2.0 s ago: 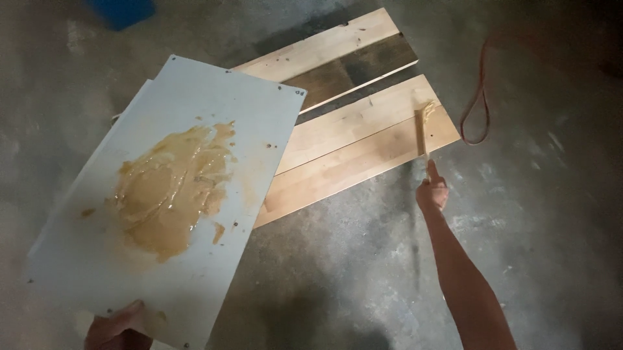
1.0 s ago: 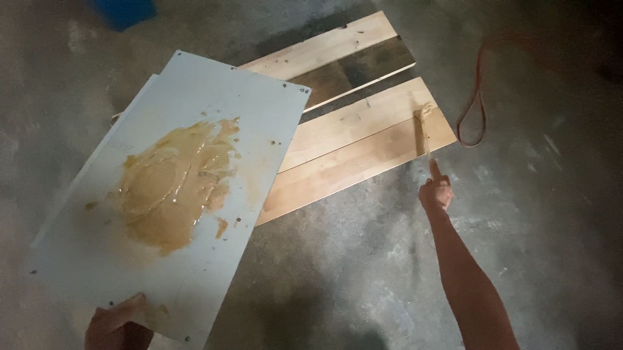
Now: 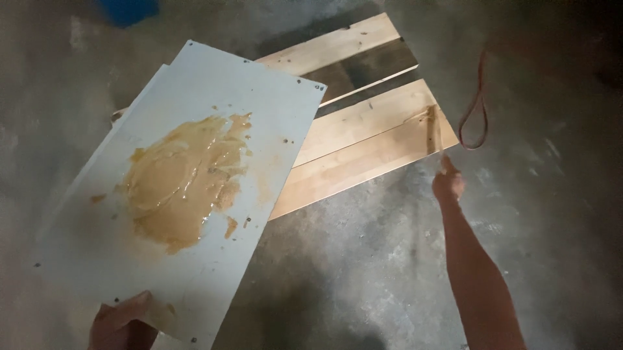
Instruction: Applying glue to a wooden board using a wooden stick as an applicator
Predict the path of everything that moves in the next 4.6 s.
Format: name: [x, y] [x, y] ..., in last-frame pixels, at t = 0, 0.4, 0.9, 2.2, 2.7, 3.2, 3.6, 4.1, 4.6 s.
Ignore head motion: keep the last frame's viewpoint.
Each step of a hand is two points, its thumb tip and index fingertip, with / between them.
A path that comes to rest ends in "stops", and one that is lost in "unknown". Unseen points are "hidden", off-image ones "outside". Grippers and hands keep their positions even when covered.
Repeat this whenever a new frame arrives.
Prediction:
white rectangular glue panel: [181, 187] [174, 186] [188, 183] [192, 181] [199, 182] [204, 181] [205, 180] [218, 175] [214, 176]
long thin wooden stick: [449, 170] [453, 175] [444, 183] [442, 183] [443, 187] [446, 185] [434, 185] [416, 196] [439, 183]
left hand: [146, 299]/[152, 307] [143, 291]/[136, 268] [149, 289]/[153, 304] [151, 304]/[151, 299] [160, 286]/[151, 262] [161, 284]/[157, 268] [162, 283]/[157, 258] [173, 281]/[175, 272] [170, 281]/[171, 254]
right hand: [441, 173]/[442, 157] [445, 173]/[443, 157] [440, 184]/[434, 166] [433, 185]/[439, 163] [437, 195]/[451, 168] [440, 192]/[447, 166] [428, 186]/[432, 165] [410, 196]/[413, 176] [433, 178]/[434, 161]

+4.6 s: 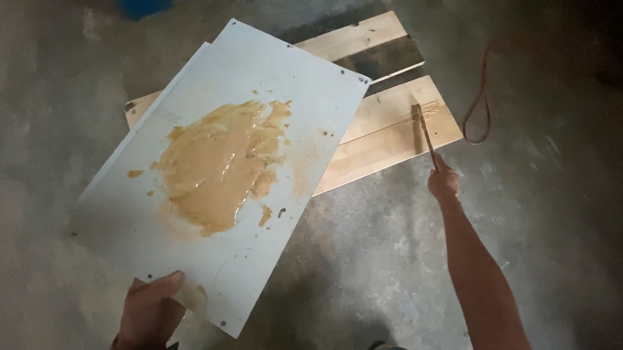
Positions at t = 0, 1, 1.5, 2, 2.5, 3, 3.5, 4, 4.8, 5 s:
white rectangular glue panel: [222, 167] [233, 165] [224, 172] [210, 174] [227, 174] [228, 183] [221, 193] [258, 171] [232, 122] [216, 125]
long thin wooden stick: [440, 175] [426, 187] [447, 181] [445, 171] [437, 181] [423, 189] [391, 197] [362, 202] [339, 219] [371, 223]
left hand: [181, 273]/[180, 245] [196, 281]/[180, 270] [181, 276]/[183, 234] [174, 312]/[173, 289] [192, 275]/[177, 248] [203, 273]/[192, 250] [214, 269]/[214, 262] [243, 245]/[235, 223] [228, 177]/[210, 154] [212, 174]/[215, 164]
right hand: [434, 170]/[435, 153] [420, 185]/[420, 167] [443, 166]/[444, 154] [442, 164]/[439, 150] [432, 180]/[428, 161] [417, 185]/[421, 164] [388, 204]/[381, 200] [346, 195]/[329, 177] [331, 216]/[320, 192] [356, 210]/[352, 188]

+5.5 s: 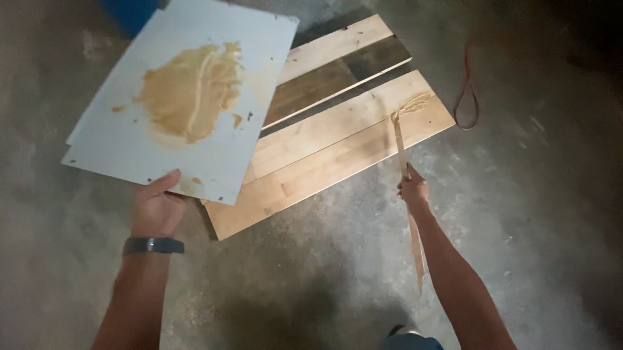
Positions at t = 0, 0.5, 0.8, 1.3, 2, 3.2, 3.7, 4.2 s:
white rectangular glue panel: [183, 95] [173, 95] [179, 95] [171, 99] [174, 101] [179, 100] [187, 101] [192, 96]
long thin wooden stick: [409, 190] [402, 191] [398, 191] [397, 197] [413, 186] [415, 177] [415, 180] [399, 191]
left hand: [176, 172]/[181, 154] [169, 169]/[164, 148] [175, 169]/[169, 148] [171, 170]/[166, 149] [172, 169]/[170, 148] [179, 173]/[171, 152] [182, 173]/[176, 152] [189, 166]/[181, 141]
right hand: [405, 179]/[409, 166] [398, 181]/[402, 162] [390, 187]/[395, 168] [391, 197]/[388, 173] [409, 181]/[411, 164] [410, 174]/[412, 156] [407, 177]/[407, 159] [393, 189]/[392, 170]

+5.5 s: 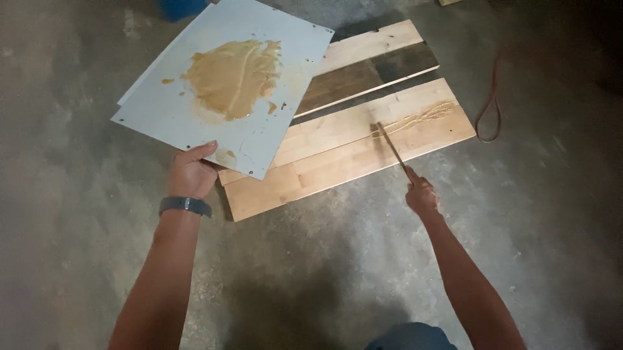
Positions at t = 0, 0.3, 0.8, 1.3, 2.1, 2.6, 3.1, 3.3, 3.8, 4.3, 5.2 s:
white rectangular glue panel: [226, 83] [226, 80] [227, 81] [235, 82] [227, 83] [247, 78] [248, 81] [257, 84] [316, 109] [312, 97] [335, 102]
long thin wooden stick: [416, 187] [405, 194] [405, 195] [400, 199] [407, 207] outside [584, 301] [522, 241] [429, 105] [428, 115] [442, 101]
left hand: [219, 147]/[216, 130] [220, 143]/[215, 124] [216, 144]/[219, 129] [218, 140]/[225, 129] [215, 140]/[219, 130] [220, 138]/[216, 110] [224, 143]/[223, 116] [234, 146]/[235, 139] [273, 166]/[269, 142] [275, 152]/[265, 120] [284, 159]/[279, 128]
right hand: [410, 184]/[407, 166] [399, 196]/[394, 175] [400, 195]/[399, 175] [393, 198]/[389, 177] [403, 208]/[400, 187] outside [590, 273]/[582, 257] [533, 218]/[511, 204] [374, 71]/[363, 59] [376, 93]/[362, 81] [404, 67]/[395, 54]

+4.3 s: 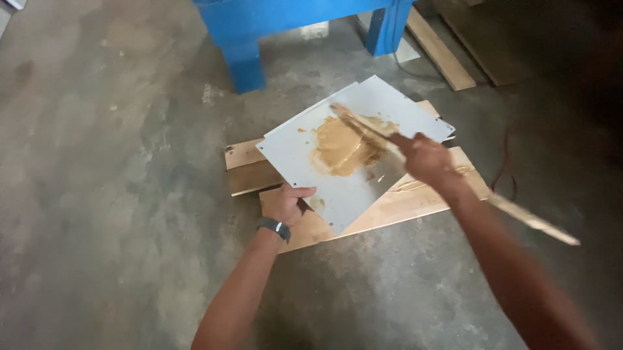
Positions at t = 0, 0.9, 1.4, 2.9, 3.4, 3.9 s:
white rectangular glue panel: [350, 151] [370, 154] [380, 163] [244, 201] [248, 230] [252, 254]
long thin wooden stick: [448, 169] [460, 160] [471, 153] [461, 252] [460, 236] [440, 246]
left hand: [316, 192]/[310, 166] [325, 196]/[324, 171] [336, 205]/[335, 183] [221, 307]/[220, 302] unknown
right hand: [404, 150]/[392, 140] [426, 132]/[419, 122] [445, 128]/[438, 120] [457, 240]/[460, 227] [452, 232]/[451, 216] [435, 242]/[434, 226]

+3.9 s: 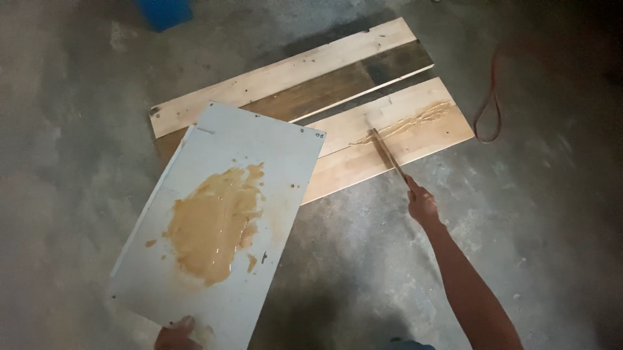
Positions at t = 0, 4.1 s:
white rectangular glue panel: [217, 226] [241, 235]
long thin wooden stick: [416, 194] [424, 206]
left hand: [198, 316]/[189, 325] outside/[213, 330]
right hand: [409, 191]/[408, 174] [421, 205]/[421, 185]

